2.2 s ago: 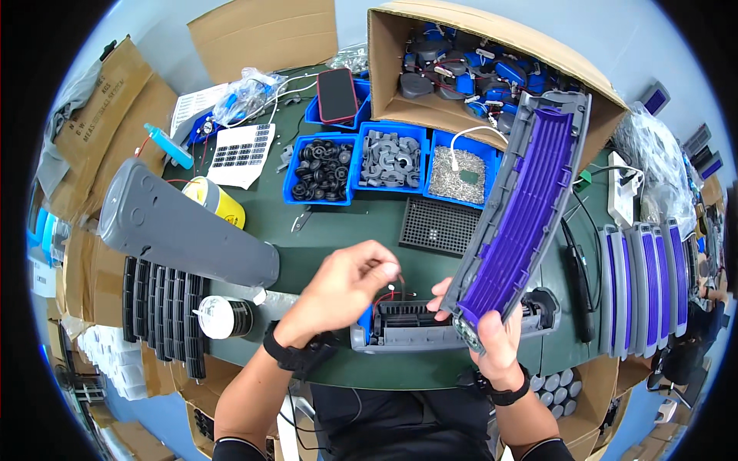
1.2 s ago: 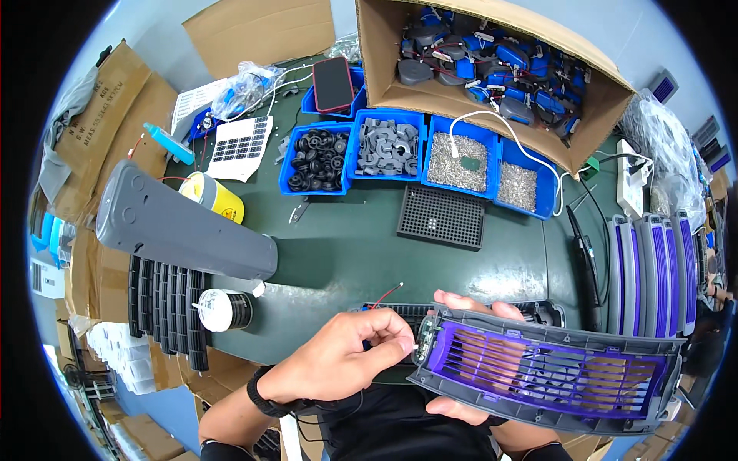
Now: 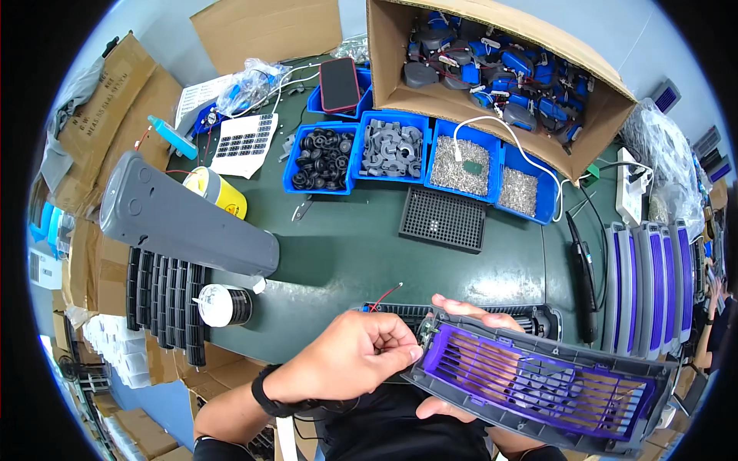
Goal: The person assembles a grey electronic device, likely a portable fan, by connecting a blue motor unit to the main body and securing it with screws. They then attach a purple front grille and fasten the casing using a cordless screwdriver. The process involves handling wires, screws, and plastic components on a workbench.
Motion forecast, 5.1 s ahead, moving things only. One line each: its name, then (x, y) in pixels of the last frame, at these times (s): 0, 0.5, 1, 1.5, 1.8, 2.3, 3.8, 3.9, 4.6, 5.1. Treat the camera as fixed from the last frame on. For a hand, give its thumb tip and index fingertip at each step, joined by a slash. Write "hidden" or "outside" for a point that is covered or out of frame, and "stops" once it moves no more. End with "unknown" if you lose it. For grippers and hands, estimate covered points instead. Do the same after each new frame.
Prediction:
purple grille panel with grey frame: (540, 383) (536, 384) (541, 366) (541, 365) (546, 360) (546, 359) (523, 384) (522, 384) (514, 395) (514, 386)
left hand: (419, 357)/(413, 355) (416, 350)/(412, 355) (411, 340)/(412, 337) (413, 342)/(408, 327) (416, 347)/(403, 322) (413, 348)/(411, 300) (398, 351)/(406, 346) (398, 351)/(407, 346) (382, 355)/(399, 347) (395, 337)/(396, 334)
right hand: (416, 421)/(487, 316) (408, 418)/(483, 313) (426, 419)/(493, 302) (428, 420)/(492, 301) (428, 421)/(490, 301) (425, 415)/(490, 298) (394, 406)/(448, 309) (393, 405)/(445, 310) (380, 400)/(444, 310) (390, 403)/(445, 310)

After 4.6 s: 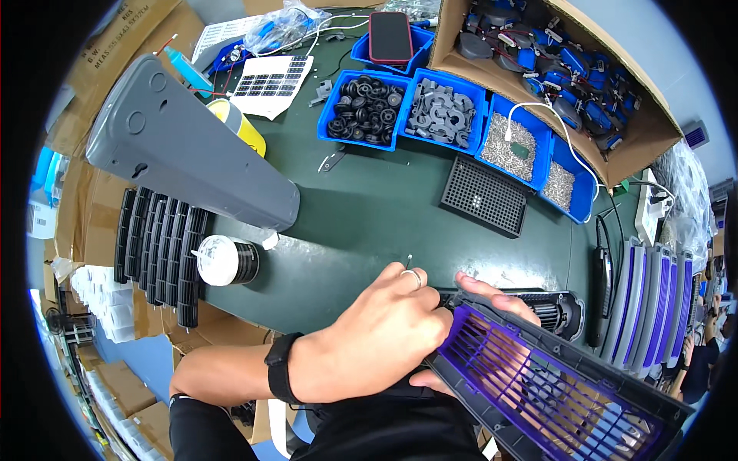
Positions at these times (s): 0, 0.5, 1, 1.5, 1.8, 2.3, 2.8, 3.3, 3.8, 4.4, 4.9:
purple grille panel with grey frame: (551, 390) (555, 381) (560, 373) (571, 354) (571, 343) (569, 341) (565, 347) (569, 337) (565, 333) (564, 356) (537, 355)
grey fan main body: (513, 307) (513, 307) (513, 307) (513, 307) (513, 307) (513, 307) (513, 307) (513, 307) (513, 307) (513, 307) (480, 261)
left hand: (410, 335)/(429, 328) (426, 316)/(430, 313) (413, 273)/(412, 257) (419, 272)/(430, 271) (424, 314)/(434, 303) (425, 317)/(438, 316) (415, 323)/(435, 321) (427, 318)/(435, 303) (436, 315)/(427, 315) (498, 377)/(513, 333) (491, 377)/(527, 349)
right hand: (405, 386)/(493, 294) (417, 390)/(501, 296) (426, 395)/(506, 291) (441, 397)/(504, 283) (442, 394)/(511, 282) (450, 413)/(502, 290) (440, 419)/(488, 296) (451, 408)/(498, 288) (460, 405)/(513, 284) (510, 346)/(501, 293) (494, 284)/(496, 236)

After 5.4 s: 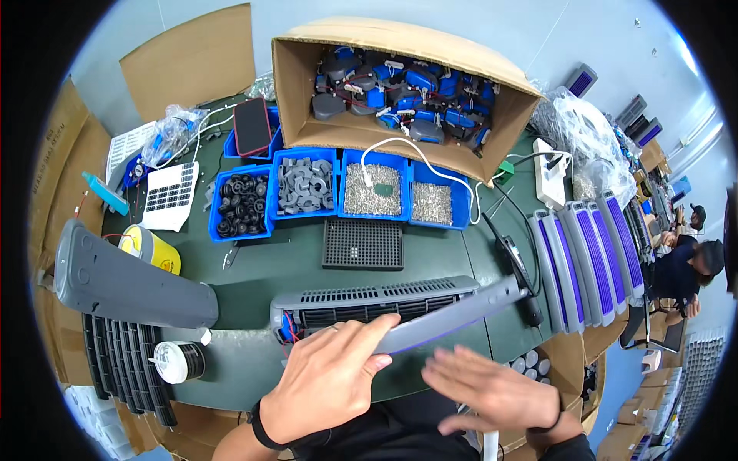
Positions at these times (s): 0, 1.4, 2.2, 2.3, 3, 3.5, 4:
purple grille panel with grey frame: (409, 332) (390, 335) (388, 340) (390, 339) (389, 337) (388, 335) (389, 347)
white charging cable: (435, 171) (470, 246) (491, 260) (493, 259) (433, 161) stops
left hand: (382, 360)/(392, 325) (388, 357)/(380, 321) (393, 353)/(387, 320) (395, 352)/(389, 320) (393, 353)/(386, 322) (388, 354)/(382, 322) (385, 366)/(380, 337)
right hand: (444, 424)/(425, 369) (487, 317)/(480, 313) (494, 319)/(492, 311) (496, 319)/(490, 311) (462, 206)/(470, 178) (466, 315)/(478, 301) (467, 333)/(478, 324)

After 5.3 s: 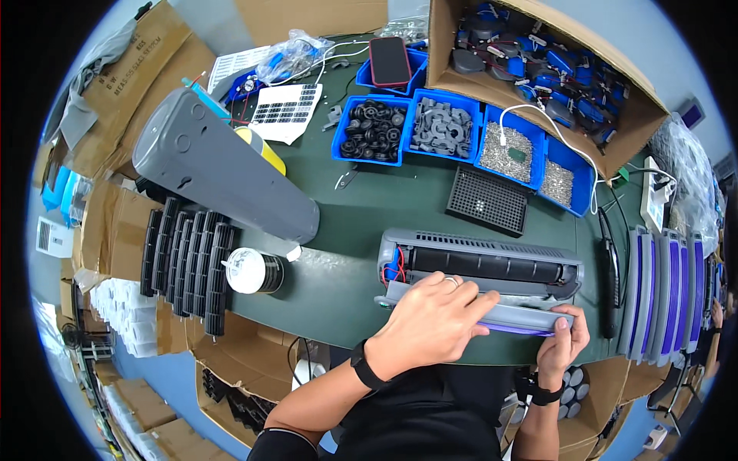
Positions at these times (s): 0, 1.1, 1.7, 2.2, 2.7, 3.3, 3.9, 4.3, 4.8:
purple grille panel with grey frame: (490, 316) (496, 318) (634, 356) hidden hidden (693, 119) (602, 250) (537, 230) (516, 263)
grey fan main body: (482, 263) (482, 263) (532, 318) (619, 260) (587, 306) (530, 276) (512, 327) (463, 290) (430, 288)
left hand: (485, 333)/(494, 296) (491, 333)/(498, 292) (474, 367)/(561, 306) (613, 311)/(620, 215) (483, 248)/(487, 234) (584, 278)/(562, 43) (504, 364)/(526, 138) (419, 356)/(409, 205) (415, 348)/(399, 192)
right hand: (561, 320)/(555, 311) (589, 353)/(594, 304) (613, 391)/(620, 356) unknown

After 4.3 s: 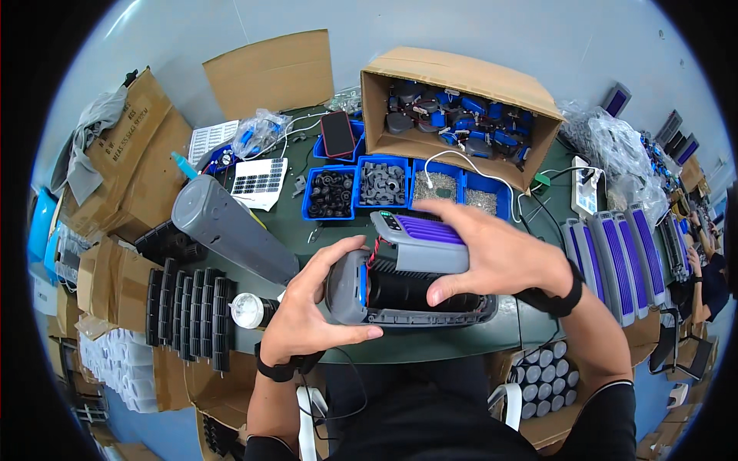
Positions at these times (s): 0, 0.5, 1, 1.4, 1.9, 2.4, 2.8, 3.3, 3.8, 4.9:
purple grille panel with grey frame: (436, 240) (434, 265) (411, 273) (415, 282) (421, 292) (425, 301) (428, 306) (431, 312) hidden hidden
grey fan main body: (409, 296) (383, 297) (368, 282) (375, 290) (400, 306) (413, 330) (420, 348) (433, 287) stops
left hand: (380, 336)/(357, 241) (374, 328)/(349, 234) (412, 324)/(374, 224) (389, 294)/(372, 250) (368, 295)/(358, 232) (317, 279)/(320, 244) (332, 318)/(322, 280) (369, 255)/(361, 267) (358, 255)/(360, 257) (427, 200)/(429, 202)
right hand: (429, 305)/(424, 205) (425, 334)/(410, 238) (402, 343)/(408, 235) (429, 348)/(421, 249) (459, 372)/(452, 302) (474, 402)/(492, 323) (487, 404)/(499, 334) (490, 256)/(490, 260) (503, 250)/(503, 236) (513, 300)/(517, 288)

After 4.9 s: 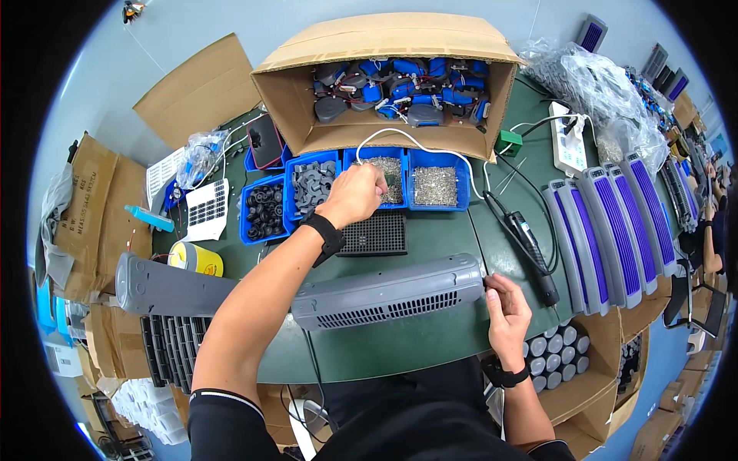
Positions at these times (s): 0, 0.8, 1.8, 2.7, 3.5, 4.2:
handful of small screws: hidden (385, 313) (404, 365) (402, 351) (365, 351) (354, 360)
left hand: (374, 191)/(377, 191) (377, 303)/(389, 301) (400, 361)/(399, 350) (395, 348)/(389, 338) (361, 347)/(367, 345) (347, 357)/(351, 337)
right hand: (490, 292)/(494, 275) (438, 325)/(445, 292) (473, 306)/(474, 301) (407, 359)/(409, 352) (406, 317)/(408, 315) (361, 363)/(362, 355)

